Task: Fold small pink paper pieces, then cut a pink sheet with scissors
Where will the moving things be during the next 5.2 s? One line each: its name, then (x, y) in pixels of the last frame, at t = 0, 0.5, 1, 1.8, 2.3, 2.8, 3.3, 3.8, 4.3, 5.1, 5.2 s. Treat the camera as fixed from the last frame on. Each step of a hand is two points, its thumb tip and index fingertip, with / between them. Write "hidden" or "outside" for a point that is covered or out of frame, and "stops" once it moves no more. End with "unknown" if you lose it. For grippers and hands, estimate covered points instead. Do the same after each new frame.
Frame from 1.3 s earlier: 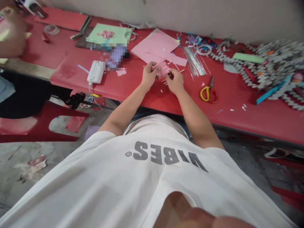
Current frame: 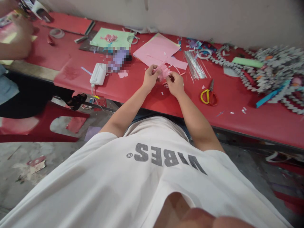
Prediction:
left hand: (161, 66)/(158, 71) (163, 65)/(158, 71) (165, 70)/(159, 71) (162, 75)/(161, 71) (163, 74)/(161, 73) (163, 73)/(160, 75) (162, 73)/(160, 74) (163, 74)/(161, 75) (164, 74)/(160, 76) (167, 75)/(163, 76) (167, 75)/(164, 76)
right hand: (165, 74)/(167, 79) (167, 73)/(167, 79) (167, 73)/(167, 79) (165, 72)/(166, 80) (166, 73)/(168, 80) (164, 73)/(168, 81) (164, 76)/(165, 73) stops

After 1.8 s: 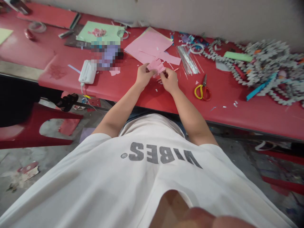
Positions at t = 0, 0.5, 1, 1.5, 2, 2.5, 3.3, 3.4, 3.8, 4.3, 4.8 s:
left hand: (155, 72)/(154, 68) (156, 71)/(154, 69) (156, 70)/(154, 71) (155, 69)/(153, 71) (156, 71)/(155, 71) (157, 71)/(154, 72) (160, 71)/(157, 72) (160, 72)/(157, 72) (161, 70)/(157, 72) (161, 70)/(156, 73) (161, 72)/(155, 74)
right hand: (158, 69)/(160, 76) (159, 69)/(161, 77) (157, 70)/(162, 77) (157, 72)/(159, 69) (157, 74)/(159, 70) (156, 72)/(159, 71) (157, 73)/(160, 69) (157, 72)/(160, 69) (157, 73)/(159, 70) (156, 71)/(159, 71) (159, 70)/(161, 73)

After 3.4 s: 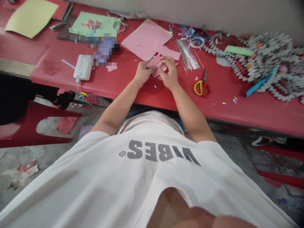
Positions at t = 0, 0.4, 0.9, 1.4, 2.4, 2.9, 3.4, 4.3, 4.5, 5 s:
thin white tape roll: hidden hidden hidden hidden hidden (170, 76) (170, 76) (178, 65) (178, 59) (171, 58)
left hand: (159, 67)/(155, 68) (160, 66)/(155, 68) (160, 65)/(155, 68) (160, 67)/(153, 70) (154, 60)/(158, 64) (153, 59)/(151, 54) unknown
right hand: (155, 68)/(158, 65) (155, 68)/(158, 65) (155, 66)/(157, 66) (157, 65)/(159, 69) (165, 59)/(164, 58) unknown

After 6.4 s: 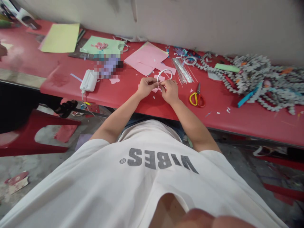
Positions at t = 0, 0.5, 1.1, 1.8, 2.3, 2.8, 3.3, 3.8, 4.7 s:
thin white tape roll: (165, 77) (165, 76) (167, 75) (173, 76) (172, 82) hidden hidden hidden (176, 84)
left hand: (159, 84)/(159, 82) (158, 86)/(158, 80) (160, 88)/(162, 83) (141, 64)/(143, 75) (156, 87)/(159, 78) (160, 92)/(164, 84) (158, 93)/(164, 83) (161, 91)/(166, 84) (157, 93)/(162, 86)
right hand: (160, 85)/(160, 87) (161, 85)/(160, 85) (163, 82)/(163, 84) (170, 78)/(170, 82) (167, 80)/(168, 80) (164, 83)/(164, 83) (165, 83)/(166, 87) (167, 83)/(167, 86) (163, 85)/(163, 86)

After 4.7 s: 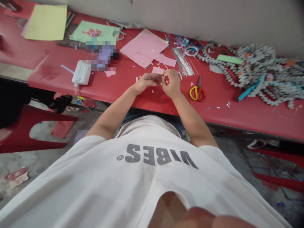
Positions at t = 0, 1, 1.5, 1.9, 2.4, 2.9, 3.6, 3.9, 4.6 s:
left hand: (156, 86)/(162, 79) (159, 79)/(159, 80) (158, 80)/(160, 80) (151, 65)/(159, 79) (154, 71)/(162, 74) (158, 82)/(162, 78) (154, 77)/(161, 74) (158, 86)/(164, 75) (158, 84)/(164, 76)
right hand: (163, 78)/(162, 79) (158, 81)/(156, 83) (158, 80)/(156, 83) (160, 80)/(159, 82) (163, 77)/(163, 79) (162, 77)/(160, 75) (164, 76)/(164, 71) (164, 78)/(163, 75) (165, 75)/(166, 77)

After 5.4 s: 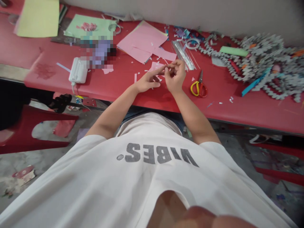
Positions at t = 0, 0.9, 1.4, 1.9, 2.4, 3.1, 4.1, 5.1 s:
left hand: (160, 87)/(168, 70) (161, 86)/(167, 70) (161, 79)/(162, 76) (159, 70)/(161, 78) (150, 57)/(158, 77) (153, 58)/(159, 79) (150, 57)/(158, 78) (148, 58)/(159, 78)
right hand: (168, 68)/(169, 65) (169, 67)/(167, 63) (160, 73)/(159, 73) (158, 75)/(162, 74) (157, 80)/(158, 78) (155, 79)/(155, 80) (156, 78)/(157, 80) (158, 78)/(158, 79)

